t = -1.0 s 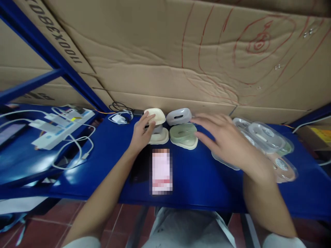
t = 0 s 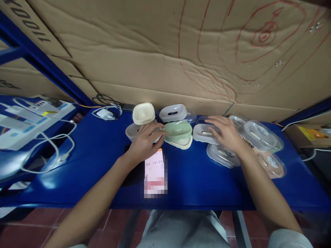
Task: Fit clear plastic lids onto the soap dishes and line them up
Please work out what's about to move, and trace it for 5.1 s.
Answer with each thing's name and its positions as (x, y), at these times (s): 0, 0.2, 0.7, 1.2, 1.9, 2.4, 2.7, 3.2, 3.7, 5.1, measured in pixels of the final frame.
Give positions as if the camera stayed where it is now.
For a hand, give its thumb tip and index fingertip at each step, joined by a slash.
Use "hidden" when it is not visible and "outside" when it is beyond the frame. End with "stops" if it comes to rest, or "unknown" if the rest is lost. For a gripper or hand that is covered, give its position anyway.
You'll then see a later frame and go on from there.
grey slotted soap dish: (206, 133) (204, 131) (205, 130) (202, 118) (211, 129) stops
grey slotted soap dish: (223, 154) (223, 154) (223, 154) (223, 154) (223, 154) (223, 154) (223, 154) (208, 157) (200, 117) (202, 112)
clear plastic lid: (224, 153) (224, 153) (224, 153) (224, 153) (222, 159) (207, 132) (211, 122) (211, 118) hidden hidden
left hand: (163, 136)/(167, 135) (164, 138)/(168, 137) (165, 137)/(168, 137) (165, 139)/(168, 138) (168, 142)/(171, 141) (168, 143)/(171, 142) (167, 142)/(169, 141) (168, 143)/(171, 144) (167, 142)/(169, 141) (162, 135)/(163, 135)
right hand: (209, 128)/(204, 123) (203, 140)/(203, 133) (204, 137)/(200, 132) (204, 128)/(198, 123) (220, 170)/(216, 150) (204, 143)/(200, 127) (213, 133)/(207, 123) (209, 172)/(205, 162) (202, 124)/(199, 120) (199, 134)/(193, 125)

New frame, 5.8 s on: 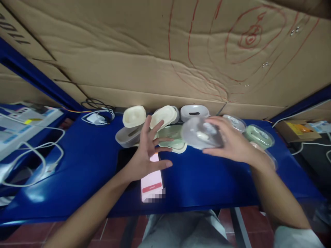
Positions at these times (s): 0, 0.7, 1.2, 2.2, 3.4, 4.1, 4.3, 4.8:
cream soap dish tray: (163, 117) (161, 119) hidden hidden (163, 124) stops
grey slotted soap dish: (202, 134) (114, 112) (148, 123) (176, 113) stops
clear plastic lid: (203, 131) (173, 109) hidden hidden hidden hidden hidden hidden
cream soap dish tray: hidden hidden hidden (145, 122) (155, 107) stops
pink slotted soap dish: (230, 140) (230, 140) (230, 140) (230, 140) (225, 140) (224, 141) stops
left hand: (172, 160)/(150, 116) (116, 112)/(92, 107) (146, 135)/(131, 109) (145, 128)/(134, 115) (158, 138)/(158, 131) (158, 140)/(161, 136) stops
right hand: (204, 152)/(204, 123) (167, 121)/(161, 106) (151, 133)/(143, 125) (155, 128)/(148, 118) (221, 144)/(224, 132) (221, 144)/(221, 139) (222, 146)/(219, 140) (221, 142)/(220, 135)

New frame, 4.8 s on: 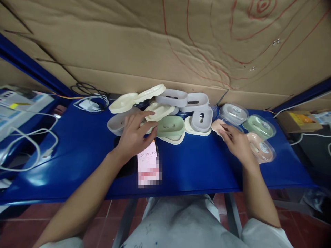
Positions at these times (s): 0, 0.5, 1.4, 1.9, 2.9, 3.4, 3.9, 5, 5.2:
pink slotted soap dish: (221, 128) (221, 130) (221, 136) (220, 133) (188, 124) (174, 125) (174, 120) (169, 123) (169, 122)
clear plastic lid: (231, 126) (231, 126) (231, 126) (231, 126) (231, 126) (231, 126) (224, 124) (224, 127) (212, 90)
cream soap dish tray: hidden (220, 137) (220, 145) (217, 152) (218, 147) (199, 94) (175, 93) stops
left hand: (155, 128)/(157, 126) (157, 130)/(159, 128) (158, 130)/(160, 128) (159, 131)/(161, 130) (174, 145)/(183, 136) (165, 135)/(169, 130) (165, 136)/(170, 130) (164, 138)/(169, 134) (164, 138)/(169, 134)
right hand: (220, 131)/(219, 125) (219, 132)/(219, 129) (217, 137)/(217, 133) (215, 146)/(212, 135) (213, 157)/(210, 149) (196, 107)/(191, 101) (217, 118)/(213, 114) (237, 115)/(234, 115) (226, 82)/(225, 84)

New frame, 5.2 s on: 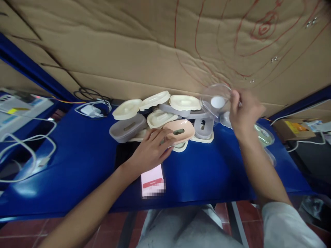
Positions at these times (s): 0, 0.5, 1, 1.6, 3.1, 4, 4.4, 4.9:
clear plastic lid: (217, 101) (185, 100) (189, 104) stops
grey slotted soap dish: (227, 119) (227, 119) (227, 122) (228, 128) (222, 119) stops
clear plastic lid: (236, 119) (236, 119) (228, 120) (233, 125) stops
cream soap dish tray: hidden hidden hidden (226, 134) (218, 139) stops
pink slotted soap dish: (265, 157) (265, 157) (265, 157) (265, 157) (253, 153) (238, 156) (225, 140) (233, 141)
clear plastic lid: (266, 155) (266, 155) (266, 155) (266, 155) (254, 151) (254, 148) stops
cream soap dish tray: hidden hidden hidden hidden hidden (232, 165) (228, 158) (235, 163)
right hand: (232, 94)/(229, 94) (195, 113)/(192, 98) (224, 128)/(230, 116) (228, 121)/(232, 118) (251, 159)/(261, 147) (236, 163)/(237, 156) (225, 151)/(224, 143) (230, 165)/(235, 154)

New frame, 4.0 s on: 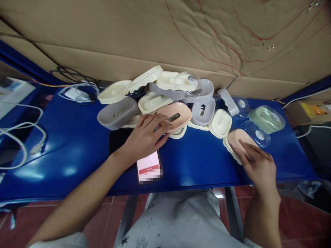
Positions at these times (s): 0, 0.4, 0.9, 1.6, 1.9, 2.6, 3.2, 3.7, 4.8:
pink slotted soap dish: (242, 143) (228, 125) (237, 127) stops
cream soap dish tray: (233, 151) (230, 145) (237, 150) (245, 147) stops
green slotted soap dish: (267, 119) (267, 119) (267, 119) (264, 118) (263, 112) (248, 109) (248, 108) (245, 104) (259, 105)
clear plastic lid: (268, 117) (268, 117) (268, 117) (266, 115) (265, 110) (262, 108) (267, 114) hidden hidden
left hand: (166, 132)/(171, 127) (165, 133)/(173, 128) (166, 133)/(173, 128) (165, 134)/(175, 128) (166, 132)/(174, 127) (167, 133)/(174, 127) (166, 133)/(173, 127) (167, 134)/(174, 127) (156, 124)/(156, 128)
right hand: (237, 149)/(239, 142) (226, 137)/(226, 128) (231, 152)/(238, 140) (258, 125)/(272, 111) (256, 118)/(269, 104) (258, 99)/(257, 97) (263, 108)/(262, 106) (246, 106)/(247, 102) (250, 120)/(244, 116)

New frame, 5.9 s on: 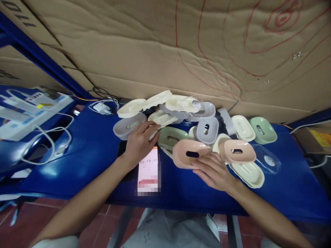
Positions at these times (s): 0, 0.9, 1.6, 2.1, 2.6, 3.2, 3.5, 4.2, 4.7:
cream soap dish tray: (162, 119) (163, 123) (180, 145) (182, 163) (182, 171) hidden hidden hidden hidden
pink slotted soap dish: (192, 154) (191, 161) (210, 147) (196, 159) (186, 159) (185, 161) (185, 162) (182, 160) (186, 161)
clear plastic lid: (191, 105) (191, 105) (191, 105) (191, 105) (191, 105) (191, 105) (193, 106) (202, 151) (185, 158)
left hand: (159, 132)/(161, 126) (155, 132)/(157, 130) (164, 155)/(169, 154) (178, 174)/(174, 173) (177, 170)/(180, 169) (176, 173)/(176, 170) (176, 173)/(175, 170) (175, 175)/(177, 166) (174, 173)/(178, 158)
right hand: (196, 169)/(190, 163) (193, 176)/(189, 168) (218, 154)/(218, 144) (196, 174)/(191, 165) (192, 176)/(181, 170) (201, 132)/(197, 114) (202, 115)/(186, 97) (198, 167)/(205, 141) (189, 178)/(186, 155)

